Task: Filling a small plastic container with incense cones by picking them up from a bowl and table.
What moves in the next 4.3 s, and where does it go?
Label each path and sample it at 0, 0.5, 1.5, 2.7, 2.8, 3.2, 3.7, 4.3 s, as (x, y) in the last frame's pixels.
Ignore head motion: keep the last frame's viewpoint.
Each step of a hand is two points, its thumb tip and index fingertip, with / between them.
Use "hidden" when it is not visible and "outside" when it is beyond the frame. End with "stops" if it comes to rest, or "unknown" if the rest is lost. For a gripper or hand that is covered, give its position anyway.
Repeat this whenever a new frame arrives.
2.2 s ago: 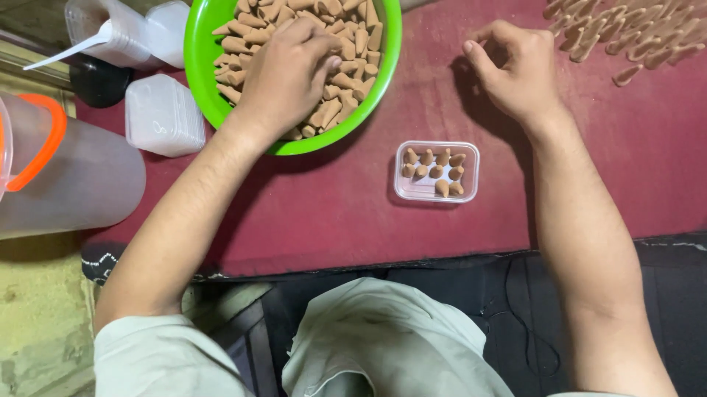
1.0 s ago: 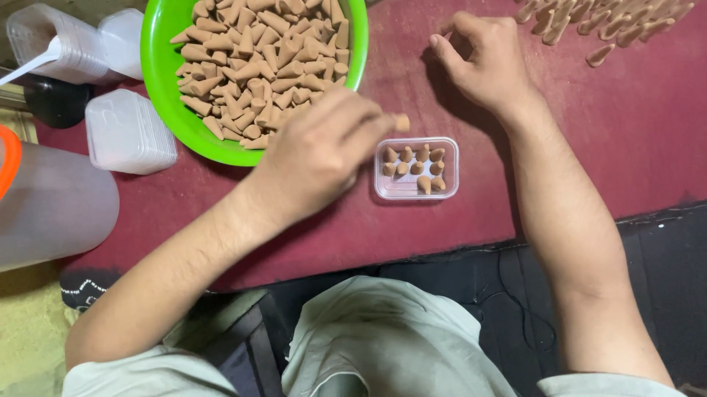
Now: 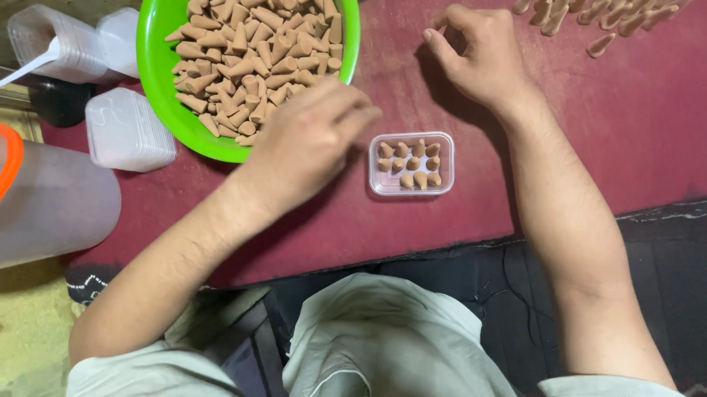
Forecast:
small clear plastic container: (411, 164) (411, 164) (411, 164) (411, 164) (408, 164) (403, 165) (399, 162) (390, 160)
left hand: (347, 122)/(374, 110) (282, 98)/(315, 73) (390, 186)/(384, 180) (401, 205)/(394, 142) (394, 205)/(401, 139) (388, 192)/(392, 140) (380, 187)/(383, 140) (373, 187)/(375, 139)
right hand: (429, 30)/(431, 38) (428, 33)/(433, 37) (424, 35)/(429, 39) (425, 33)/(431, 38) (429, 34)/(432, 39) outside (531, 6)/(548, 5) outside

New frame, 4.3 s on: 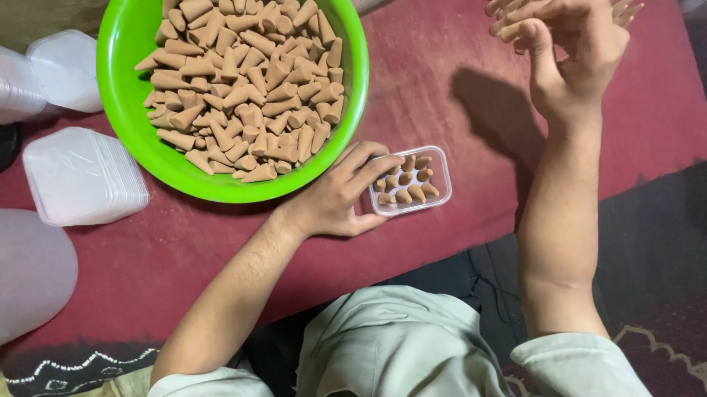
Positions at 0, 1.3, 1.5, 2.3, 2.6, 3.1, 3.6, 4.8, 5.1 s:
small clear plastic container: (409, 181) (428, 194) stops
brown incense cone: (511, 32) (466, 204) (460, 203) (455, 209) stops
brown incense cone: hidden hidden hidden hidden hidden hidden hidden (454, 200) (432, 206)
left hand: (393, 209)/(398, 164) (404, 217)/(419, 173) stops
right hand: (528, 10)/(542, 10) (468, 206)/(465, 207) (468, 200)/(460, 205) (467, 213)/(451, 210) (462, 218)/(448, 216) (468, 213)/(457, 211) (574, 110)/(584, 95) (472, 200)/(467, 197) (442, 207)/(440, 208)

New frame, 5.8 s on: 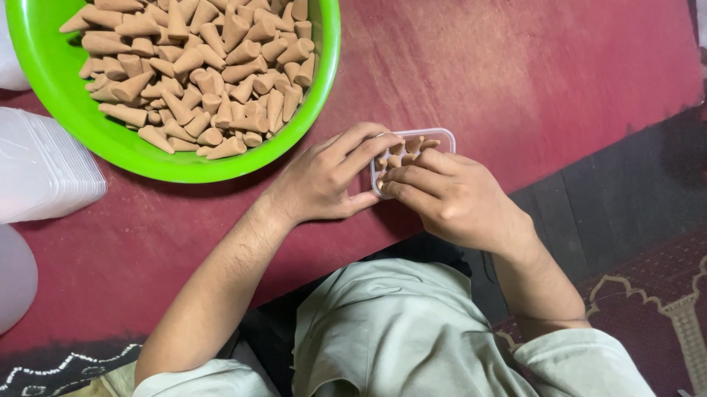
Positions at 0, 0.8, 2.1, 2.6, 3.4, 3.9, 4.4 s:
brown incense cone: hidden hidden hidden hidden (539, 100) (439, 165) (421, 172)
left hand: (383, 188)/(401, 138) (393, 189)/(395, 172) (386, 188)/(384, 175) stops
right hand: (395, 179)/(385, 184) (510, 113)/(500, 105) (551, 53)/(568, 31) outside/(600, 22) (535, 93)/(552, 90) (462, 168)/(451, 161) (433, 172)/(424, 169)

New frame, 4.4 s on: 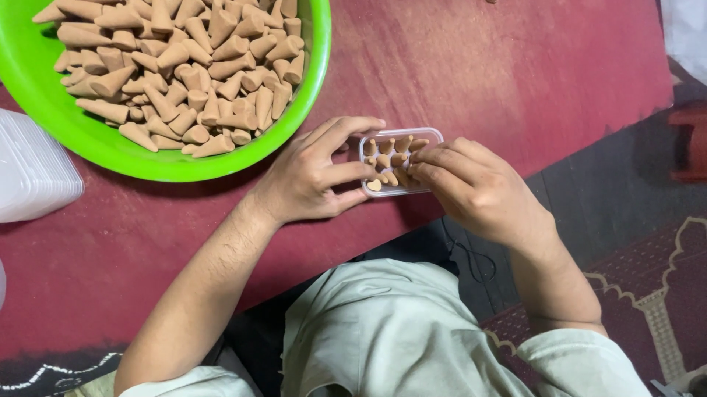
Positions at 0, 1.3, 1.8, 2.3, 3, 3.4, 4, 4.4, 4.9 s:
brown incense cone: hidden hidden hidden hidden (419, 163) (397, 169) (394, 173) (401, 174) (401, 174)
right hand: (423, 170)/(414, 168) (423, 173)/(419, 170) (532, 40)/(534, 26) unknown

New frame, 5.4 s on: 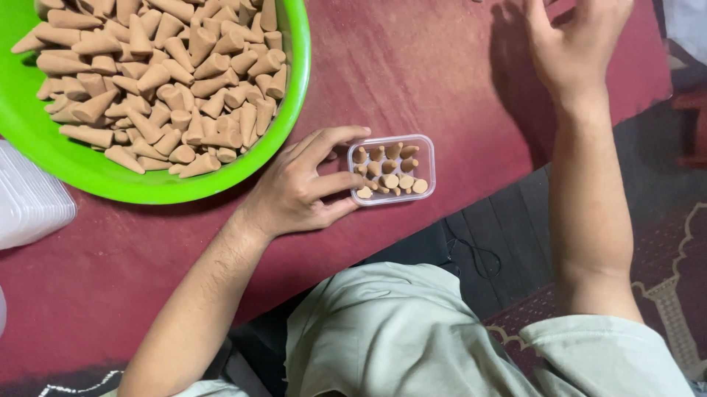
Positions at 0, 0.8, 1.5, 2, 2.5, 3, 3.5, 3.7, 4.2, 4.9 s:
brown incense cone: hidden hidden hidden hidden hidden hidden outside (459, 117) (370, 170) (363, 184)

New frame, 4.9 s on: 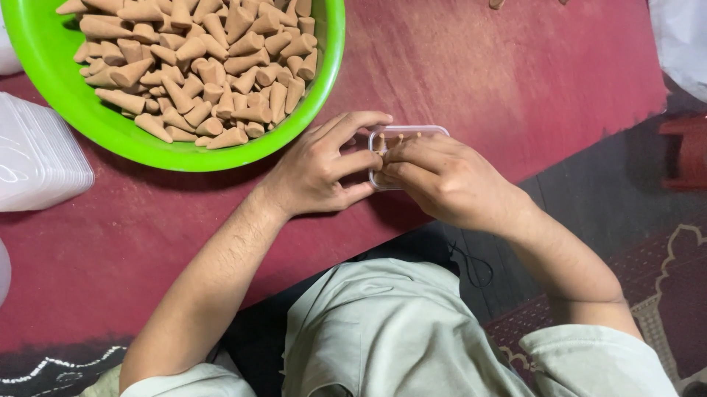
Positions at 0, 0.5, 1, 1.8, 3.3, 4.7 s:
left hand: (384, 174)/(376, 167) (387, 177)/(384, 163) (388, 178)/(390, 164) (390, 196)/(390, 143) (373, 143)/(370, 115) (373, 144)/(375, 114)
right hand: (382, 171)/(382, 170) (397, 173)/(390, 173) (429, 155)/(421, 158) (540, 47)/(558, 18) (450, 142)/(449, 139) (443, 148)/(439, 137)

